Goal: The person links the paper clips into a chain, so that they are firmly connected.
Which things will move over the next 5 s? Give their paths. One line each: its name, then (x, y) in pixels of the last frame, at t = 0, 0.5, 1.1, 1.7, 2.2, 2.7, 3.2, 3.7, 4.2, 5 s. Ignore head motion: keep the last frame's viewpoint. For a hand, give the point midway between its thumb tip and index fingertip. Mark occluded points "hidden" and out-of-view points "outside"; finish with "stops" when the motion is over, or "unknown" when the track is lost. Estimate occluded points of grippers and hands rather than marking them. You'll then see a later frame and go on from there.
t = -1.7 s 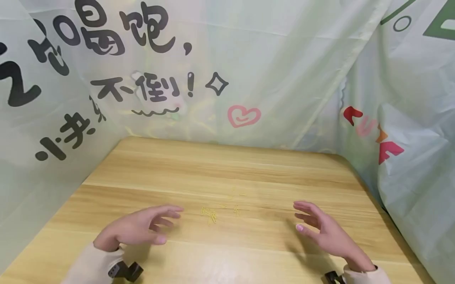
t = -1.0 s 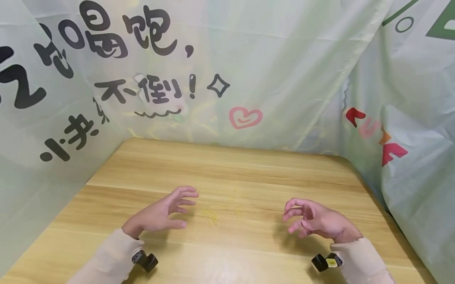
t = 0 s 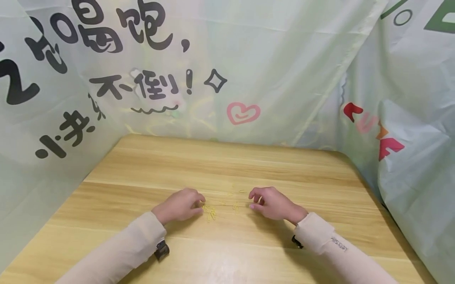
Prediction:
yellow paper clip: (205, 208) (205, 208) (205, 208) (203, 207) (204, 208) (206, 206) (208, 203) (211, 201) (215, 191) (217, 190)
yellow paper clip: (236, 208) (236, 208) hidden hidden hidden hidden hidden (240, 204) (241, 198) (238, 193)
left hand: (207, 208) (208, 212) (206, 213) (206, 211) (207, 212) (206, 208) (210, 205) (215, 202) (219, 194) (220, 191)
right hand: (254, 205) (243, 212) (239, 215) (243, 216) (244, 216) (244, 217) (245, 213) (248, 208) (246, 202) (243, 195)

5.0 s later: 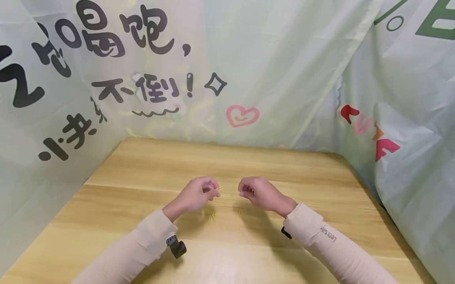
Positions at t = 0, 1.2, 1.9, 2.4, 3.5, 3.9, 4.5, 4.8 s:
yellow paper clip: (218, 190) (222, 190) (224, 188) (226, 187) (225, 185) stops
yellow paper clip: (238, 193) (233, 190) (230, 190) (233, 187) (237, 182) (233, 183) stops
left hand: (221, 192) (223, 192) (226, 189) (227, 187) (228, 185) (228, 183) stops
right hand: (243, 195) (238, 192) (236, 191) (238, 188) (242, 180) (240, 184) stops

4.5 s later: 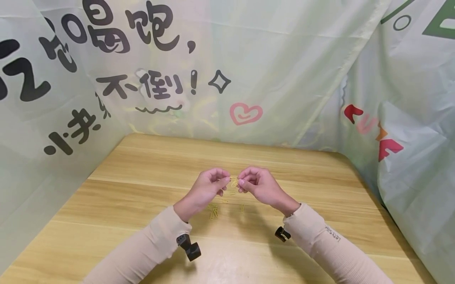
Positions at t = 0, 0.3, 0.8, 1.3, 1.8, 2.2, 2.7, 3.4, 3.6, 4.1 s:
right hand: (242, 182) (242, 182) (243, 182) (245, 179) (245, 176) (246, 172) (245, 171) (244, 176) (243, 185) (241, 201)

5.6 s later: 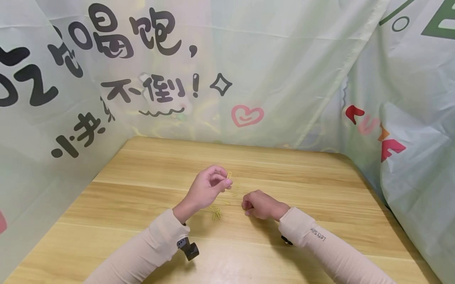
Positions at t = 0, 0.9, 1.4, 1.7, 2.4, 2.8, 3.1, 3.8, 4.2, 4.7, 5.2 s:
yellow paper clip: (229, 177) (228, 177) (228, 177) (229, 179) (231, 184) (231, 183) (231, 188) hidden hidden (229, 197) (220, 200)
yellow paper clip: hidden (227, 187) (227, 188) (227, 189) (229, 192) (229, 193) (228, 195) hidden hidden (227, 203) (218, 207)
yellow paper clip: hidden (247, 193) (240, 189) (236, 187) (235, 185) (235, 183) (236, 183) (236, 183) (234, 181) (233, 193) (222, 194)
left hand: (233, 180) (230, 179) (230, 177) (230, 179) (234, 184) (234, 184) (235, 188) (239, 186) (241, 191) (235, 194) (222, 194)
right hand: (249, 214) (249, 199) (245, 191) (243, 187) (240, 187) (242, 184) (243, 182) (241, 181) (238, 183) (243, 177) (246, 185)

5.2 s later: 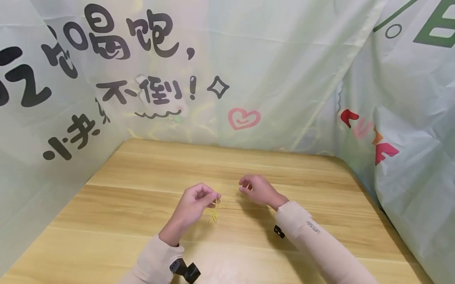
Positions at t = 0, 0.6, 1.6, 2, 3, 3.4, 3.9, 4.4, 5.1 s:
yellow paper clip: (244, 197) (244, 196) (243, 191) (238, 187) (223, 187) (221, 190) (219, 192) (225, 188) (223, 195)
right hand: (243, 188) (247, 197) (248, 191) (242, 186) (228, 187) (226, 191) (224, 195) (232, 185) (226, 188)

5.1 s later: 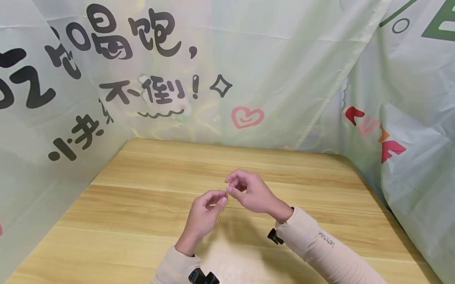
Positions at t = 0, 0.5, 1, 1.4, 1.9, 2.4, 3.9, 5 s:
yellow paper clip: (227, 195) (227, 197) (226, 197) (224, 196) (224, 197) (224, 198) (227, 200) (240, 207)
yellow paper clip: hidden hidden hidden (235, 199) (235, 199) (235, 200) (258, 209) (250, 211)
left hand: (230, 198) (231, 201) (230, 200) (228, 199) (228, 200) (228, 201) (230, 204) (242, 212)
right hand: (230, 188) (228, 190) (232, 187) (239, 184) (240, 197) (238, 202) (261, 213) (255, 215)

